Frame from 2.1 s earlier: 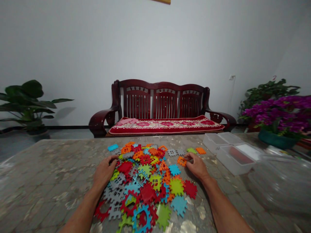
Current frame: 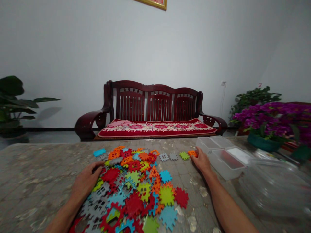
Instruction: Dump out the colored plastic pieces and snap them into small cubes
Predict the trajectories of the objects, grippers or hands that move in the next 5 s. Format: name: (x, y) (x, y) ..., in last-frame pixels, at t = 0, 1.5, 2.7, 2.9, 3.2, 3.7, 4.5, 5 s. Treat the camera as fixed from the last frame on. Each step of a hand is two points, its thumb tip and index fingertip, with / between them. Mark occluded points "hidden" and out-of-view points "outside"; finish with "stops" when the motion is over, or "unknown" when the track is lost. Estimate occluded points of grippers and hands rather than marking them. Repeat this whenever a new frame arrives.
orange ring piece: (155, 153) (155, 153) (150, 150) (151, 150) (150, 150) (151, 150) (173, 167) (172, 167)
right hand: (193, 155)/(196, 147) (163, 155)/(159, 149) (155, 155)/(150, 149) (155, 155)/(150, 148) (154, 154)/(150, 148) (155, 151)/(150, 150) (179, 165)/(176, 157) (176, 172)/(174, 161)

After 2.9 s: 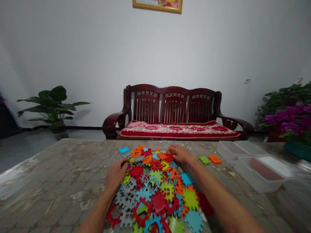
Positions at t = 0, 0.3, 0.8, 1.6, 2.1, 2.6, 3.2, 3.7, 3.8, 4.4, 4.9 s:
orange ring piece: (169, 151) (169, 151) (170, 151) (193, 171) (193, 170) (216, 157) (215, 158) (217, 159) stops
right hand: (173, 156)/(168, 149) (172, 155)/(168, 149) (173, 152)/(169, 151) (200, 169)/(196, 160) (197, 176)/(194, 164) (219, 159)/(222, 152) (215, 160)/(221, 154) (201, 161)/(198, 157) (190, 166)/(185, 163) (180, 184)/(178, 177) (182, 182)/(180, 177)

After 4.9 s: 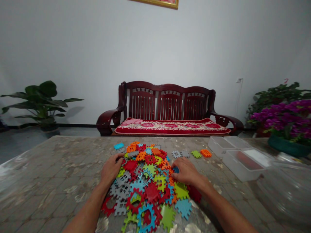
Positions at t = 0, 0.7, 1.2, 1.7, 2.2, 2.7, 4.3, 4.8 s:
orange cutout piece: hidden hidden (172, 177) (172, 177) (171, 179) (172, 178) hidden (201, 164)
solid red piece: hidden hidden (179, 162) hidden hidden hidden (188, 171) (188, 171)
right hand: (174, 175)/(173, 170) (171, 173)/(171, 170) (179, 159)/(178, 157) (176, 173)/(174, 167) (172, 177)/(172, 173) (175, 186)/(172, 180) unknown

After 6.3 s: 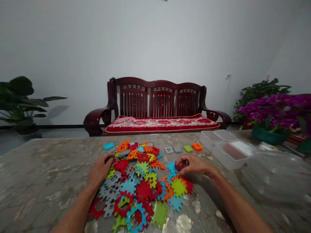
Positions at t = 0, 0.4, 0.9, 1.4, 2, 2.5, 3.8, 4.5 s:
solid lime green piece: (179, 187) (180, 184) (178, 180) (175, 178) stops
solid lime green piece: (160, 214) (160, 214) (160, 214) (160, 214) (159, 217) (157, 217) hidden (160, 168)
right hand: (181, 174)/(177, 167) (182, 195)/(173, 180) (180, 186)/(173, 176) (175, 175)/(171, 171) (162, 225)/(159, 212) (157, 230)/(157, 211) (147, 221)/(153, 203) (165, 162)/(168, 173)

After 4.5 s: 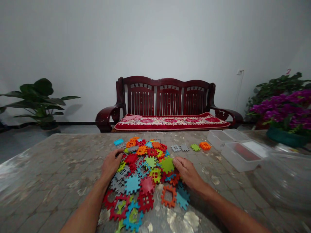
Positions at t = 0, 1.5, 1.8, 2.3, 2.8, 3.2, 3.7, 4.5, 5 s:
solid lime green piece: (167, 164) (191, 156) (192, 157) (196, 147) (194, 145) stops
right hand: (173, 159)/(175, 170) (197, 161)/(193, 152) (195, 163)/(189, 154) (198, 152)/(197, 145) (195, 147)/(198, 145) (194, 148)/(197, 146) (192, 151)/(190, 147) (177, 152)/(175, 152) (168, 163)/(165, 161)

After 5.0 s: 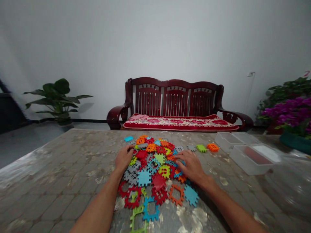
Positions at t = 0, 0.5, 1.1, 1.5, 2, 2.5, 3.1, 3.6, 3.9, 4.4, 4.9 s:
gray lattice piece: hidden hidden hidden (163, 166) (188, 151) (188, 152) (190, 149) (190, 146) (188, 146) hidden hidden
right hand: (177, 161)/(173, 159) (156, 172)/(149, 160) (154, 181)/(151, 174) (161, 167)/(160, 166) (196, 155)/(193, 153) (189, 156)/(190, 151) (191, 154)/(193, 150) (191, 147)/(193, 144) (188, 150)/(186, 142) (181, 151)/(177, 145) (180, 151)/(176, 146)

